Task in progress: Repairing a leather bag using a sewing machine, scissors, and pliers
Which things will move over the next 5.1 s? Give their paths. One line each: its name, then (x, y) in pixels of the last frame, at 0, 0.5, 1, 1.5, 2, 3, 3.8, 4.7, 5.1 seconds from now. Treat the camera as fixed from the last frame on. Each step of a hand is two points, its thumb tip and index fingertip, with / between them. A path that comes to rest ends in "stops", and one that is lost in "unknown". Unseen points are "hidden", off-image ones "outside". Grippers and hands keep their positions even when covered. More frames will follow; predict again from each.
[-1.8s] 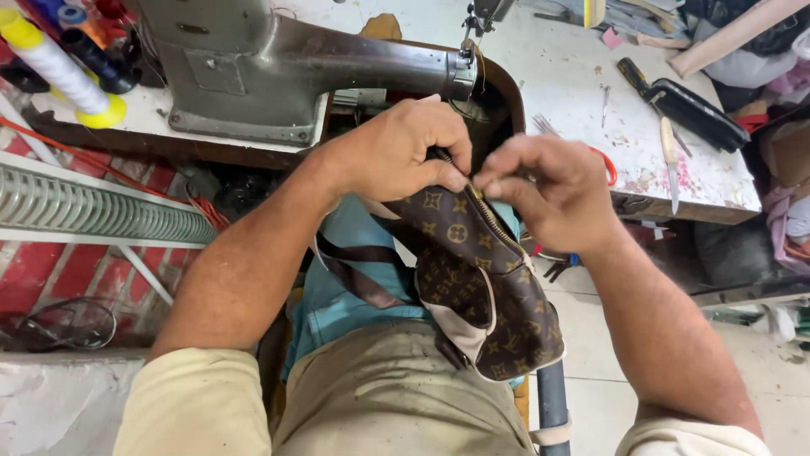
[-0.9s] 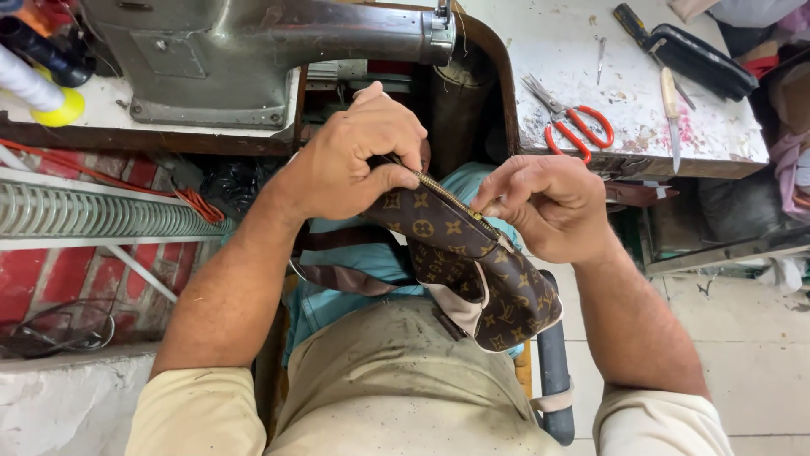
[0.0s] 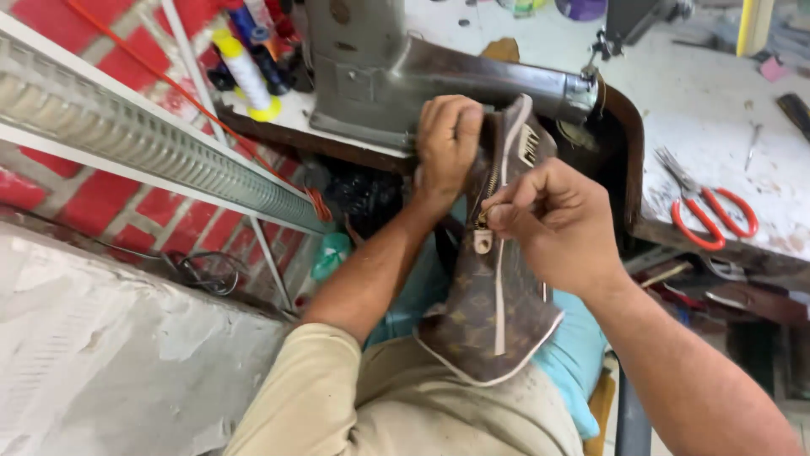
brown monogram leather backpack: (494, 260) (514, 236) (515, 173) (487, 296) outside outside outside outside (464, 407)
left hand: (477, 109)/(480, 106) (513, 249)/(504, 178) (502, 191)/(514, 148) (484, 283)/(495, 248) (496, 422)/(460, 332) outside outside/(508, 455) (362, 376)/(354, 352) (368, 266)/(358, 274)
right hand: (498, 205)/(525, 210) (546, 194)/(586, 191) (544, 143)/(566, 126) (511, 259)/(544, 262) outside (620, 397)/(664, 443) outside outside outside

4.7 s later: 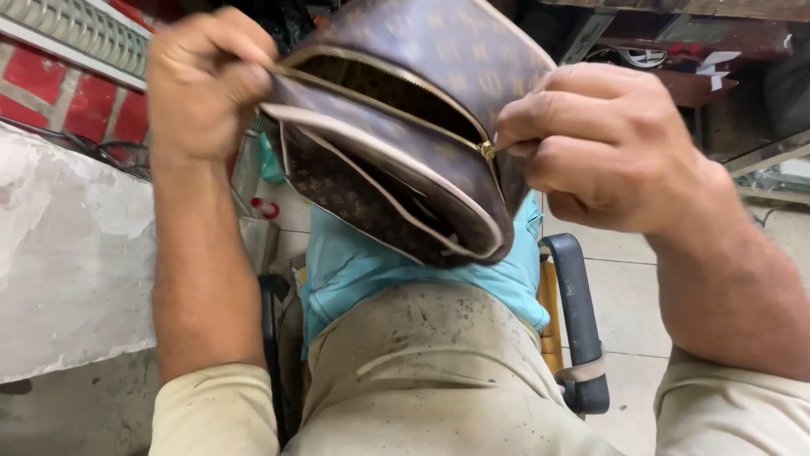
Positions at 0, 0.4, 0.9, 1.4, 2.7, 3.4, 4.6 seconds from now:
brown monogram leather backpack: (411, 133) (402, 138) (408, 160) (408, 179) (459, 158) (460, 162) (430, 133)
left hand: (276, 79)/(264, 66) (278, 39)/(269, 48) unknown
right hand: (527, 156)/(545, 183) (523, 177)/(523, 199) (512, 121)/(535, 157) (495, 189)/(523, 204) (506, 205)/(533, 205) (569, 170)/(594, 184) (454, 86)/(480, 96)

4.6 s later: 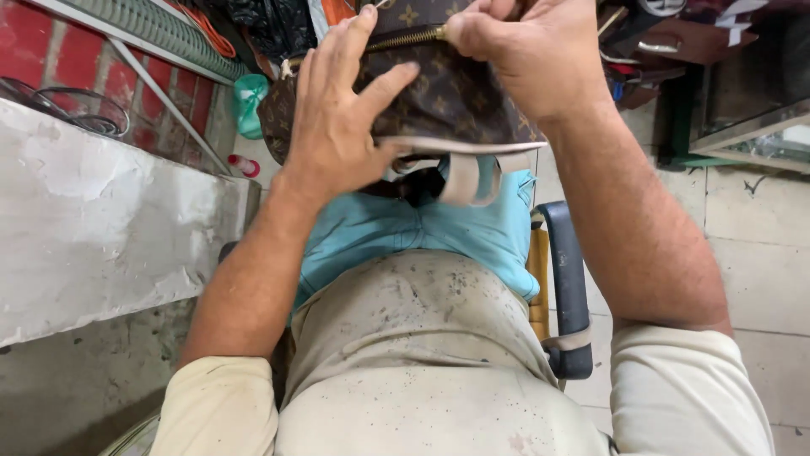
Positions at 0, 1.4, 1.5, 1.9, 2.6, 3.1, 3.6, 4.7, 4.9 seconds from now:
brown monogram leather backpack: (424, 89) (405, 87) (401, 88) (395, 105) (404, 118) (422, 105) (405, 111) (402, 123) (387, 127)
left hand: (421, 140)/(405, 68) (332, 63)/(332, 60) (331, 70)/(330, 63) (396, 92)/outside outside (387, 3)/outside (396, 20)/(407, 29) (422, 20)/(416, 8) (402, 1)/(386, 29)
right hand: (454, 30)/(486, 43) (431, 185)/(436, 202) (464, 158)/(459, 173) outside (448, 6)/outside (372, 235)/(351, 242) (417, 55)/(416, 38) outside outside

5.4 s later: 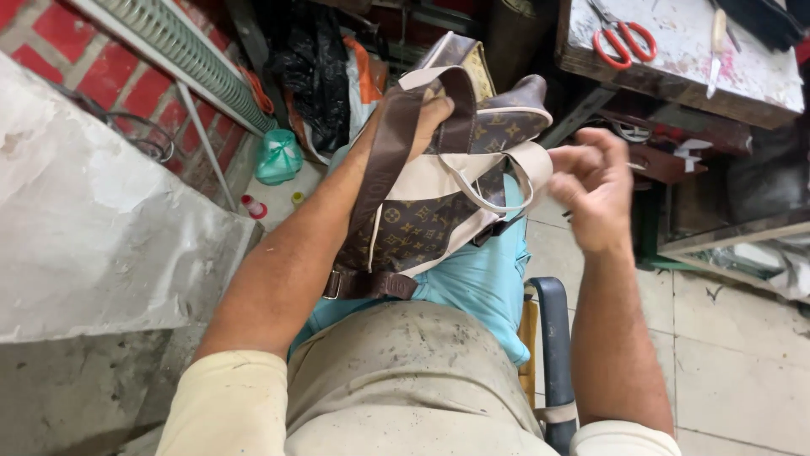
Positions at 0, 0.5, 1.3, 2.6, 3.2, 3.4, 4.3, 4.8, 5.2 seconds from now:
brown monogram leather backpack: (437, 177) (441, 177) (432, 173) (436, 177) (441, 172) (442, 174) (423, 169) (412, 143) (400, 130)
left hand: (450, 100)/(418, 118) (472, 109)/(457, 122) (467, 102)/(481, 90) (476, 125)/(485, 100) (476, 106)/(472, 103) (476, 108)/(477, 109) (469, 99)/(478, 106) (443, 102)/(443, 95) (424, 87)/(424, 82)
right hand: (556, 174)/(583, 138) (496, 137)/(509, 100) (504, 144)/(509, 116) (500, 145)/(521, 126) (518, 247)/(539, 263) (530, 210)/(553, 195) (587, 99)/(598, 93) (606, 44)/(607, 42) (622, 37)/(633, 34)

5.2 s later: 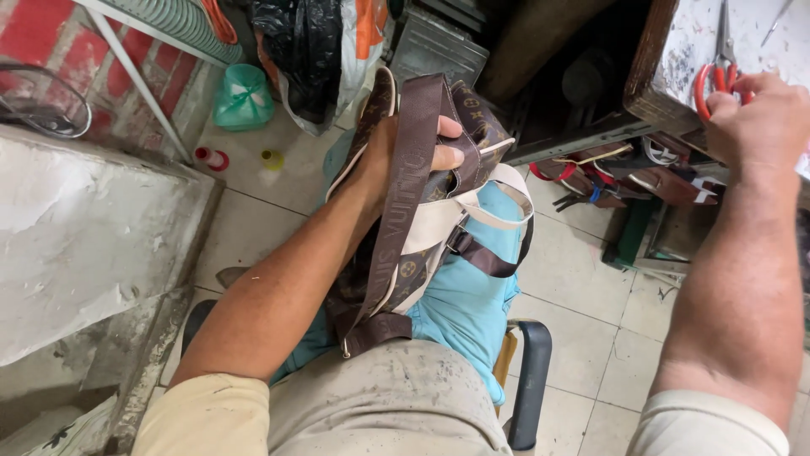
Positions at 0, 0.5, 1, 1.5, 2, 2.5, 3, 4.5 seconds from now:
brown monogram leather backpack: (418, 203) (415, 228) (454, 265) (432, 327) (421, 311) (420, 315) (424, 302) (457, 322)
orange-handled scissors: (724, 66) (696, 123) (517, 310) (484, 306) (480, 313) (482, 311) (563, 320) (568, 311)
left hand: (461, 158)/(460, 135) (473, 182)/(471, 152) (528, 253)/(520, 214) (473, 301)/(472, 250) (454, 276)/(460, 236) (457, 272)/(462, 232) (469, 267)/(466, 220) (535, 348)/(510, 259)
right hand: (718, 90)/(730, 86) (676, 171)/(700, 139) (495, 304)/(537, 286) (464, 303)/(505, 283) (455, 314)/(495, 291) (453, 306)/(493, 290) (537, 300)/(580, 288) (506, 315)/(557, 280)

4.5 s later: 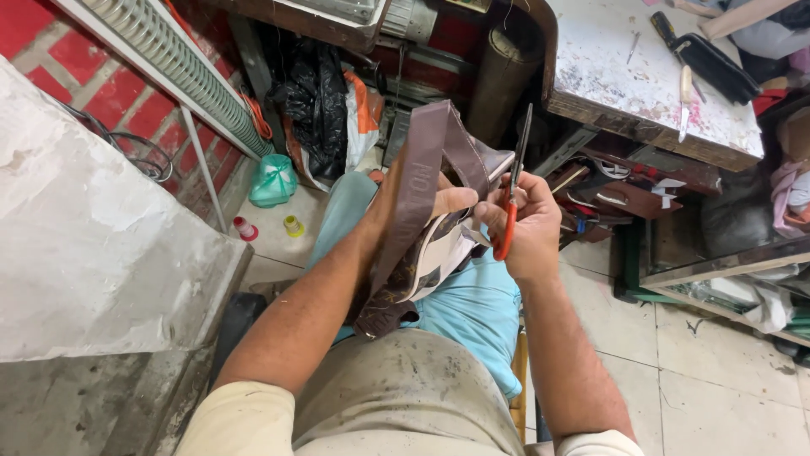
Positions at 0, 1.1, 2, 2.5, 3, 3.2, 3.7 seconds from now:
brown monogram leather backpack: (437, 215) (428, 219) (435, 211) (439, 217) (438, 215) (434, 214) (422, 224)
orange-handled scissors: (514, 190) (520, 189) (562, 210) (553, 187) (576, 210) (563, 220) (553, 219)
left hand: (485, 194)/(462, 155) (395, 72)/(435, 101) (486, 153)/(472, 113) (497, 172)/(481, 136) (488, 164)/(474, 137) (480, 157)/(461, 130) (433, 139)/(424, 132)
right hand: (473, 207)/(504, 178) (486, 205)/(509, 181) (521, 208)/(557, 188) (511, 187)/(549, 172) (542, 196)/(581, 189) (529, 211)/(563, 200) (520, 212)/(547, 204)

